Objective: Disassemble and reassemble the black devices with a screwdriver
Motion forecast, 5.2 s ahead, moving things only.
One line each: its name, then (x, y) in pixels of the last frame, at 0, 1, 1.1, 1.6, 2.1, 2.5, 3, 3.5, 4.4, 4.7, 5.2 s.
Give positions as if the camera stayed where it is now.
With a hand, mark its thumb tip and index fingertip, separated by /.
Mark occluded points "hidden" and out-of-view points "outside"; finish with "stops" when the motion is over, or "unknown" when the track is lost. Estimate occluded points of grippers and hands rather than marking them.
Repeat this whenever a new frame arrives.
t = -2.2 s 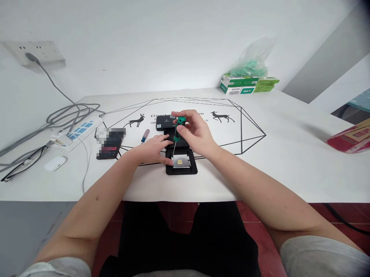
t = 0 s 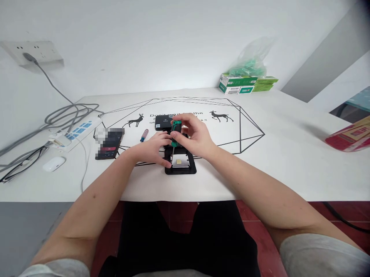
green and black screwdriver: (176, 135) (174, 138) (175, 138) (173, 139) (171, 144) (173, 143) (174, 140) (172, 140) (174, 142) (171, 143) (174, 141)
left hand: (171, 167)/(176, 148) (171, 168)/(170, 158) stops
right hand: (172, 134)/(171, 121) (170, 138)/(167, 126) (170, 137)/(168, 125) (169, 143)/(167, 129) (174, 137)/(169, 133) (177, 128)/(171, 131) (171, 142)/(177, 126) (178, 129)/(168, 129) (177, 134)/(168, 133) (179, 131)/(166, 133) (172, 139)/(173, 129)

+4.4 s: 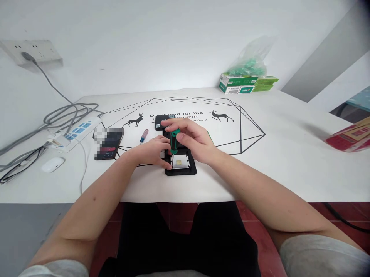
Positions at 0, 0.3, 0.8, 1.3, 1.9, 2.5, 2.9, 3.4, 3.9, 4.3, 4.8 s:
green and black screwdriver: (174, 142) (171, 144) (174, 141) (173, 143) (175, 141) (171, 141) (176, 134) (180, 134) (177, 137) (180, 132) (185, 125)
left hand: (171, 169)/(169, 158) (171, 169)/(169, 157) (170, 168)/(168, 157) (169, 168)/(168, 157) (169, 167)/(170, 156) (170, 167)/(169, 156) (170, 167)/(172, 160) (174, 168)/(175, 168) (171, 162)/(175, 161) (174, 166)/(174, 163) (162, 140)/(163, 142)
right hand: (177, 135)/(168, 133) (179, 131)/(166, 133) (172, 139)/(173, 129) (179, 131)/(168, 134) (175, 136)/(173, 129) (171, 139)/(169, 129) (172, 135)/(177, 117) (174, 131)/(178, 116) (171, 137)/(173, 122) (175, 129)/(180, 115) (179, 121)/(187, 108)

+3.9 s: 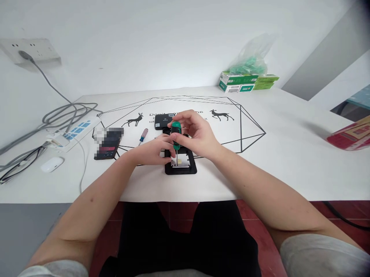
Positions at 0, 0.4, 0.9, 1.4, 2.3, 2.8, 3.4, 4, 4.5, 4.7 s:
green and black screwdriver: (176, 136) (179, 131) (185, 124) (183, 127) (183, 132) (183, 135) stops
left hand: (171, 161)/(175, 160) (174, 166)/(174, 162) (161, 139)/(163, 141) (171, 148)/(173, 141) (172, 171)/(168, 158) stops
right hand: (170, 137)/(173, 121) (174, 128)/(179, 114) (179, 120)/(186, 107) (177, 123)/(182, 111) (177, 130)/(178, 119) (172, 136)/(178, 125) (186, 123)/(180, 126) (183, 127)/(185, 123) (187, 122)/(183, 126) (187, 123)/(188, 124)

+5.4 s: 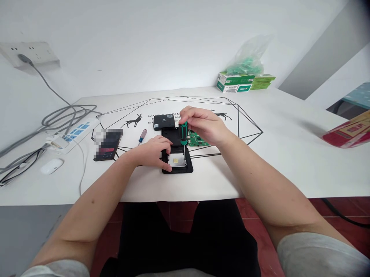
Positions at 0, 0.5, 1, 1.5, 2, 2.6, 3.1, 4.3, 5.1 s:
green and black screwdriver: (184, 135) (185, 134) (184, 135) (184, 133) (180, 133) (182, 122) (194, 115) (221, 130) (221, 130)
left hand: (171, 171)/(167, 158) (172, 171)/(168, 158) (172, 171)/(168, 158) (171, 171)/(168, 158) (171, 171)/(168, 158) (175, 158)/(172, 154) (159, 137)/(158, 141) (168, 166)/(169, 147) (167, 169)/(170, 147)
right hand: (184, 122)/(181, 123) (180, 128)/(185, 119) (187, 123)/(181, 123) (179, 131)/(181, 115) (182, 126)/(177, 120) (180, 116)/(187, 105) (191, 108)/(198, 100) (177, 170)/(177, 160) (185, 164)/(185, 157)

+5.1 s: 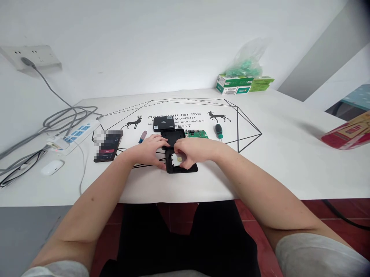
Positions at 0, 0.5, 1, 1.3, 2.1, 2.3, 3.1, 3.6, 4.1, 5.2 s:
silver metal plate with yellow pad: (177, 159) (175, 159) (198, 158) stops
green circuit board: (197, 135) (197, 135) (197, 135) (197, 135) (192, 131) (188, 126) (166, 139) (172, 138) stops
left hand: (166, 170)/(170, 148) (168, 168)/(170, 148) (169, 161)/(170, 148) (169, 158)/(170, 149) (168, 149)/(167, 141) (166, 145)/(163, 134) (167, 146)/(164, 136) (166, 146)/(165, 139) stops
right hand: (184, 166)/(184, 158) (180, 166)/(181, 158) (205, 163)/(203, 156) (201, 160)/(201, 153) (199, 137)/(200, 136) (195, 128)/(196, 128) (173, 143)/(172, 145) (176, 145)/(180, 139) (176, 145)/(183, 144) (176, 144)/(182, 143)

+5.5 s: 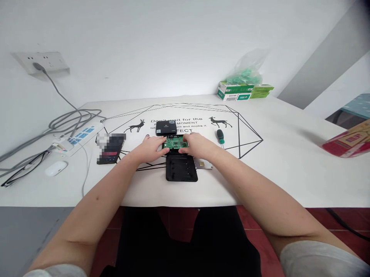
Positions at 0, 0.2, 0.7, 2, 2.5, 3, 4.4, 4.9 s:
green and black screwdriver: (221, 138) (221, 138) (221, 138) (221, 138) (221, 138) (222, 139) (179, 131) (183, 127)
silver metal plate with yellow pad: (203, 164) (203, 164) (203, 164) (179, 166) (177, 167) (181, 168) stops
left hand: (168, 148)/(168, 144) (167, 149)/(168, 143) (168, 150)/(167, 144) (172, 172)/(174, 146) (172, 171)/(174, 148) (153, 143)/(157, 138) (153, 142)/(159, 143) (162, 145)/(162, 145)
right hand: (179, 150)/(183, 145) (181, 151)/(183, 146) (187, 150)/(189, 147) (182, 173)/(185, 165) (179, 178)/(182, 167) (208, 132)/(214, 133) (176, 125)/(183, 127) (181, 119)/(188, 123)

